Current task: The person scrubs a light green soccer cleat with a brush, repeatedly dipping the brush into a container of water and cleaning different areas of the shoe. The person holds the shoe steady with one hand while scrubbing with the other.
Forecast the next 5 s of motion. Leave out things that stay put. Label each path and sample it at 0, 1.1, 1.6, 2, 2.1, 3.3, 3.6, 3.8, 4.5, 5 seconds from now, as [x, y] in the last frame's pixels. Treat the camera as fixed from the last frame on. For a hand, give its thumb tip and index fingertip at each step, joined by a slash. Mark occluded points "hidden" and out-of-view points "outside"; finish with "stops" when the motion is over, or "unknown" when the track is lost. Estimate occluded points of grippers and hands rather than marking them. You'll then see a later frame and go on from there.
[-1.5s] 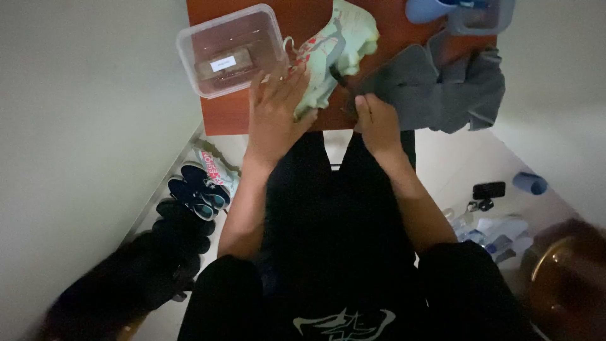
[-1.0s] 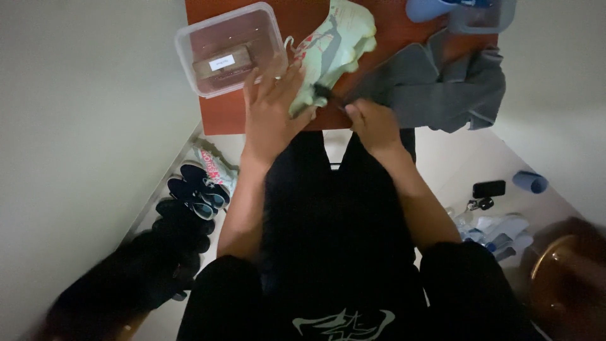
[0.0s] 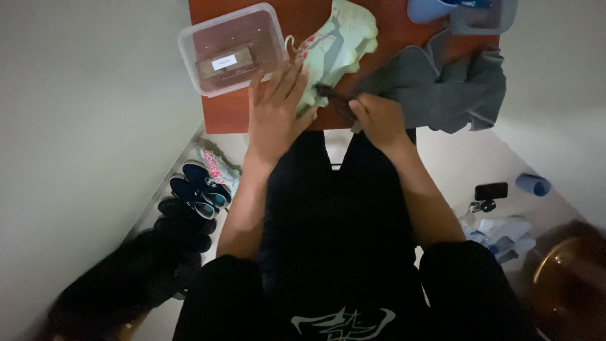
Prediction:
black scrubbing brush: [337, 98] [341, 86] [349, 72] [348, 67] [346, 65] [326, 104] [330, 99] [346, 75] [341, 89] [341, 79]
right hand: [352, 102]/[358, 118] [354, 98]/[364, 114] [356, 94]/[350, 112] [355, 87]/[351, 108] [352, 85]/[347, 105] [335, 116]/[338, 136] [341, 110]/[343, 132] [357, 94]/[353, 109] [349, 107]/[339, 124] [345, 98]/[338, 117]

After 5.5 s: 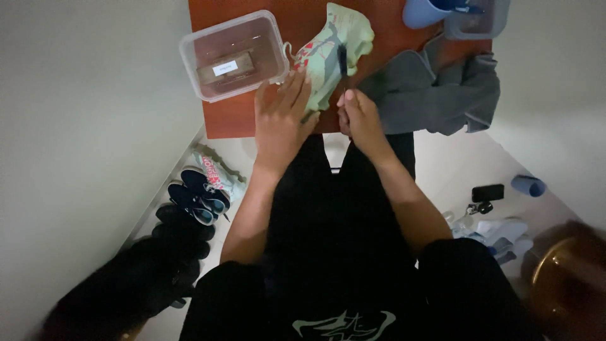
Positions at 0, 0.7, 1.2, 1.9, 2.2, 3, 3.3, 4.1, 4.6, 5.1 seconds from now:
black scrubbing brush: [345, 74] [338, 89] [334, 92] [347, 83] [332, 101] [340, 88] [339, 89] [342, 84] [331, 98] [341, 84]
right hand: [348, 92]/[341, 109] [346, 107]/[340, 105] [344, 109]/[338, 119] [357, 99]/[353, 107] [344, 107]/[346, 120] [352, 97]/[351, 104] [348, 96]/[352, 108] [353, 93]/[350, 92] [342, 104]/[340, 108] [355, 90]/[349, 88]

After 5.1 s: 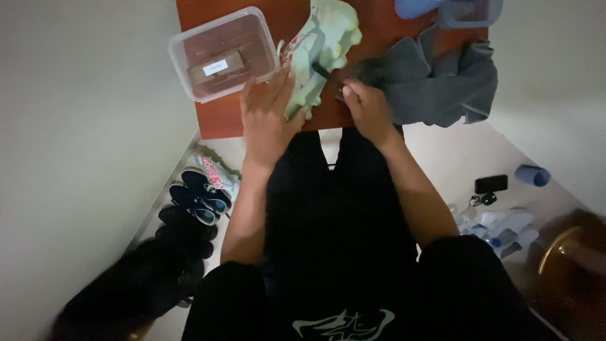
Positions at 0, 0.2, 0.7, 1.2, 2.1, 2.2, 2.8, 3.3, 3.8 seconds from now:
right hand: [347, 85]/[341, 84] [341, 98]/[341, 103] [340, 96]/[345, 112] [345, 92]/[356, 109] [348, 89]/[352, 103] [343, 93]/[352, 110] [351, 85]/[351, 99] [341, 96]/[353, 111] [345, 92]/[349, 106]

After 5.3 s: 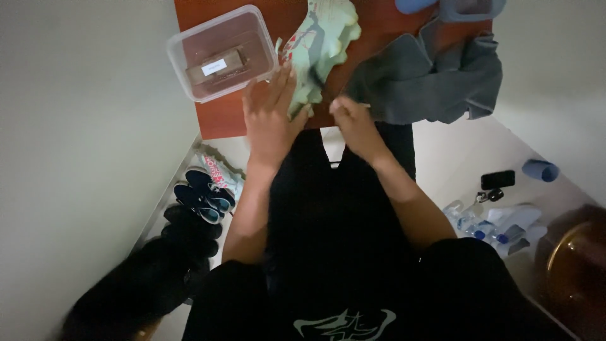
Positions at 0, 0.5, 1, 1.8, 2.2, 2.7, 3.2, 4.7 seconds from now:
black scrubbing brush: [324, 89] [324, 89] [317, 98] [330, 78] [330, 58] [332, 81] [317, 103] [338, 63]
right hand: [334, 103]/[332, 119] [338, 101]/[332, 115] [328, 106]/[330, 121] [339, 92]/[346, 108] [338, 75]/[342, 94] [344, 92]/[341, 113] [328, 112]/[331, 131] [350, 75]/[353, 97]

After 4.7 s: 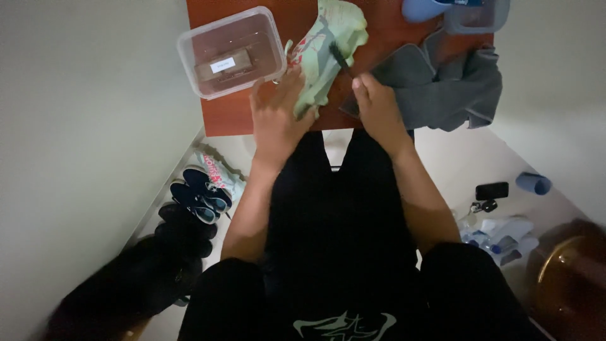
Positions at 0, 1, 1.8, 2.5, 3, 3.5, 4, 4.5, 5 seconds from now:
black scrubbing brush: [346, 66] [340, 72] [332, 86] [323, 108] [348, 70] [348, 59] [346, 87] [347, 77] [349, 84]
light green soccer cleat: [321, 55] [321, 55] [321, 56] [321, 57] [320, 58] [325, 55] [321, 61] [314, 70] [317, 73]
right hand: [358, 79]/[358, 100] [340, 87]/[337, 105] [339, 99]/[329, 116] [332, 115]/[335, 134] [358, 81]/[352, 96] [358, 70]/[347, 86] [358, 100]/[347, 117] [355, 92]/[355, 111] [357, 98]/[350, 110]

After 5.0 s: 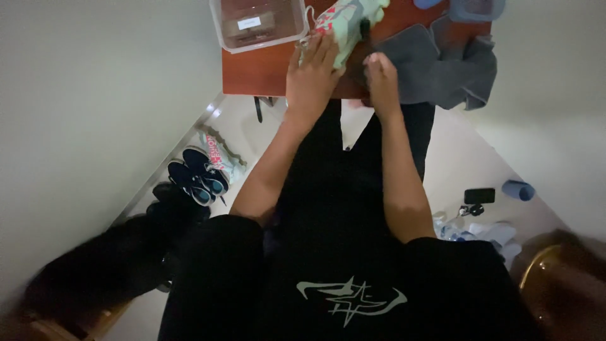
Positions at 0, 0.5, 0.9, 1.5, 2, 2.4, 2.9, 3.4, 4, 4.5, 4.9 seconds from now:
black scrubbing brush: [368, 42] [364, 44] [373, 37] [362, 52] [349, 72] [357, 61] [370, 32] [357, 58] [349, 71] [363, 51] [373, 35]
light green soccer cleat: [341, 28] [341, 33] [349, 32] [345, 36] [346, 39] [346, 37] [348, 36] [348, 35] [349, 36] [350, 37] [353, 39]
right hand: [374, 55]/[366, 68] [370, 60]/[364, 75] [375, 55]/[365, 69] [367, 66]/[363, 82] [357, 77]/[360, 95] [366, 67]/[369, 87] [375, 43]/[366, 59] [362, 69]/[358, 86] [358, 75]/[364, 94] [371, 60]/[374, 77] [374, 48]/[369, 66]

